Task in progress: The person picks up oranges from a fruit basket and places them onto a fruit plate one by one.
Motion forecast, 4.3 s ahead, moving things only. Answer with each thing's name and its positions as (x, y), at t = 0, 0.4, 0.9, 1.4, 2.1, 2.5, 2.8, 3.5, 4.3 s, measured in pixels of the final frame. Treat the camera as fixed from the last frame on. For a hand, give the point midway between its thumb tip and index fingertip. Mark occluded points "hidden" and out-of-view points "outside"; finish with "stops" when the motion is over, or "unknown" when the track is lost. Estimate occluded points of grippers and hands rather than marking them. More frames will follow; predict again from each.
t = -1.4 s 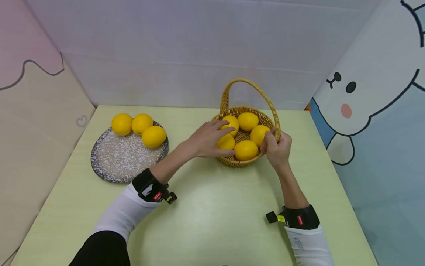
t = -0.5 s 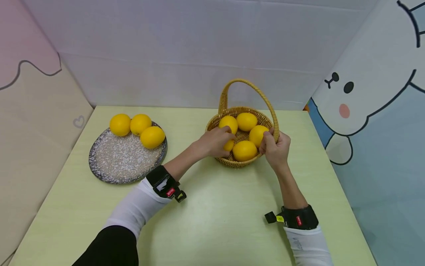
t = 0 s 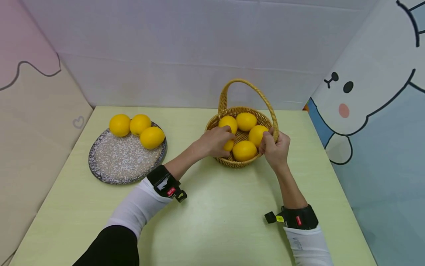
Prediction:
yellow citrus fruit: (226, 143) (226, 143) (227, 139) (227, 130) (210, 124) (185, 121) (163, 117) (113, 117) (96, 131)
left hand: (232, 147) (232, 146) (232, 141) (231, 129) (215, 124) (190, 120) (166, 115) (115, 112) (96, 125)

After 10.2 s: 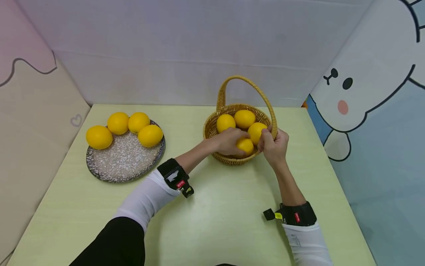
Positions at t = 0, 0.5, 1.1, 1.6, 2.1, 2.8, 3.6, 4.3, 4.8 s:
yellow citrus fruit: (244, 147) (241, 142) (237, 130) (229, 125) (204, 126) (161, 131) (142, 147) (145, 154) (146, 155)
left hand: (248, 146) (246, 141) (241, 127) (231, 125) (206, 126) (162, 131) (144, 147) (149, 156) (150, 157)

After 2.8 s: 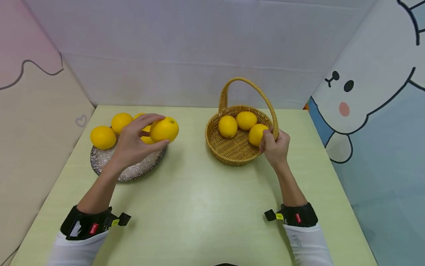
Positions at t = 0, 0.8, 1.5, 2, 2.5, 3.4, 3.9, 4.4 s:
yellow citrus fruit: (164, 130) (146, 147) (148, 154) stops
left hand: (165, 131) (147, 147) (152, 156) (153, 157) (154, 158) (159, 145) (174, 141) (200, 137)

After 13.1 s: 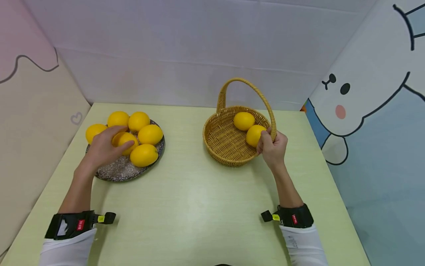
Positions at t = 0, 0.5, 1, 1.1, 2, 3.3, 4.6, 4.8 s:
yellow citrus fruit: (256, 135) (256, 135) (256, 135) (256, 135) (256, 135) (258, 136) (250, 138) (247, 135)
left hand: (130, 135) (130, 127) (146, 124) (155, 123) (230, 129) (262, 141) (253, 139) (251, 137)

